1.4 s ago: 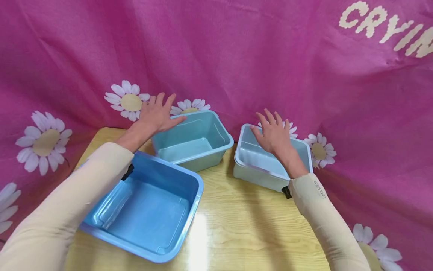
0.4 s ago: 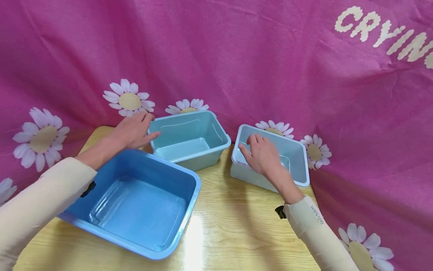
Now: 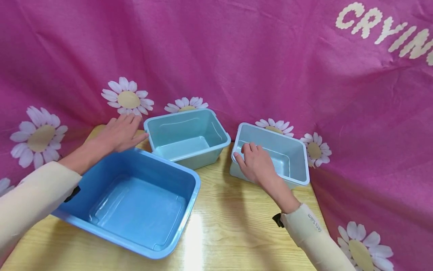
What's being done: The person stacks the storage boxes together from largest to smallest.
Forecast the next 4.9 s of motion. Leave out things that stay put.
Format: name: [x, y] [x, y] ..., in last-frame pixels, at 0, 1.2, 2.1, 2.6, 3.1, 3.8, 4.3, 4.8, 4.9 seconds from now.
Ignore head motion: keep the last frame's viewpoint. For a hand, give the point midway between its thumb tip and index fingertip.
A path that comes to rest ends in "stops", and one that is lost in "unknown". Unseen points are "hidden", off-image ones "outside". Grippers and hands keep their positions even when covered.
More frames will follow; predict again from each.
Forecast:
large blue plastic storage box: [130, 203] [130, 203] [130, 203] [130, 203] [130, 203] [133, 195] [134, 193] [139, 194] [141, 194]
left hand: [150, 131] [112, 137] [100, 149] [102, 154] [102, 155] [97, 165] [98, 165] [100, 168] [101, 168]
right hand: [241, 153] [228, 177] [207, 199] [200, 204] [198, 201] [196, 204] [200, 203] [207, 199] [208, 198]

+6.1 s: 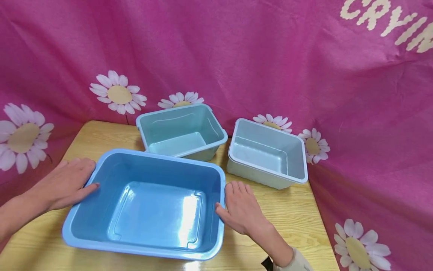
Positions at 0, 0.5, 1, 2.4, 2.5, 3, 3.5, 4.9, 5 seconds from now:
large blue plastic storage box: [150, 205] [163, 205] [174, 207] [192, 213] stops
left hand: [105, 181] [116, 182] [125, 185] [142, 191] [143, 190] [145, 190] [145, 189] [152, 168] [156, 164]
right hand: [226, 196] [236, 196] [245, 198] [258, 199] [258, 199] [259, 200] [258, 198] [274, 187] [276, 186]

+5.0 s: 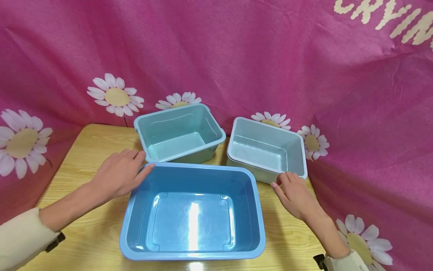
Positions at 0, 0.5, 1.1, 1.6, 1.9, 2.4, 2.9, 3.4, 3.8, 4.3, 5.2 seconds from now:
left hand: [154, 165] [185, 150] [207, 144] [218, 138] [223, 137] [230, 137] [232, 142] [235, 144] [234, 148] [235, 151] [235, 148]
right hand: [275, 184] [288, 175] [295, 171] [299, 170] [304, 170] [308, 171] [307, 168] [306, 168] [303, 167] [305, 171] [304, 170]

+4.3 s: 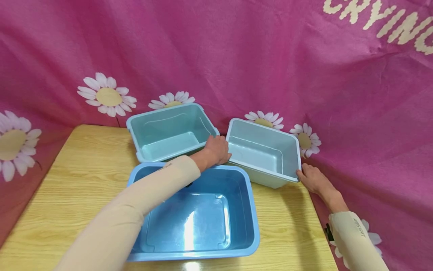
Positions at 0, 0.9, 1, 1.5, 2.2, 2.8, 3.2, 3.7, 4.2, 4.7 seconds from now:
pale gray-blue plastic storage box: [262, 152] [263, 153] [264, 153] [264, 152] [266, 150] [268, 147] [271, 144] [271, 139] [272, 135] [272, 131]
left hand: [229, 150] [229, 147] [229, 147] [231, 146] [232, 143] [233, 139] [234, 135] [233, 129] [231, 126] [229, 125]
right hand: [298, 168] [297, 168] [297, 168] [300, 168] [304, 166] [307, 165] [309, 163] [312, 161] [314, 158] [317, 156]

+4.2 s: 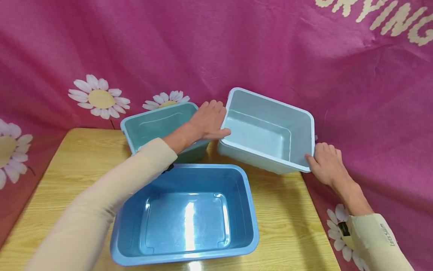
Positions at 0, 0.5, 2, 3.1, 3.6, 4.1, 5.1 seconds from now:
pale gray-blue plastic storage box: [267, 132] [267, 128] [248, 124] [230, 130] [220, 140] [212, 152] [199, 172]
left hand: [226, 125] [224, 124] [197, 131] [173, 143] [158, 155] [145, 169] [136, 185]
right hand: [310, 154] [313, 152] [303, 147] [296, 153] [290, 160] [289, 171] [277, 183]

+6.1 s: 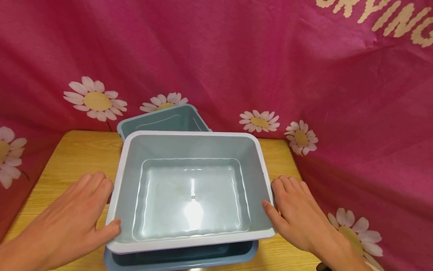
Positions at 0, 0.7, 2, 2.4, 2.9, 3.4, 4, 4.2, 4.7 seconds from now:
pale gray-blue plastic storage box: [192, 190] [191, 199] [187, 206] [186, 209] [185, 211] stops
left hand: [129, 206] [129, 214] [132, 218] [134, 218] [137, 221] [135, 223] stops
right hand: [269, 196] [269, 204] [259, 213] [256, 215] [253, 216] [252, 217] [251, 219] stops

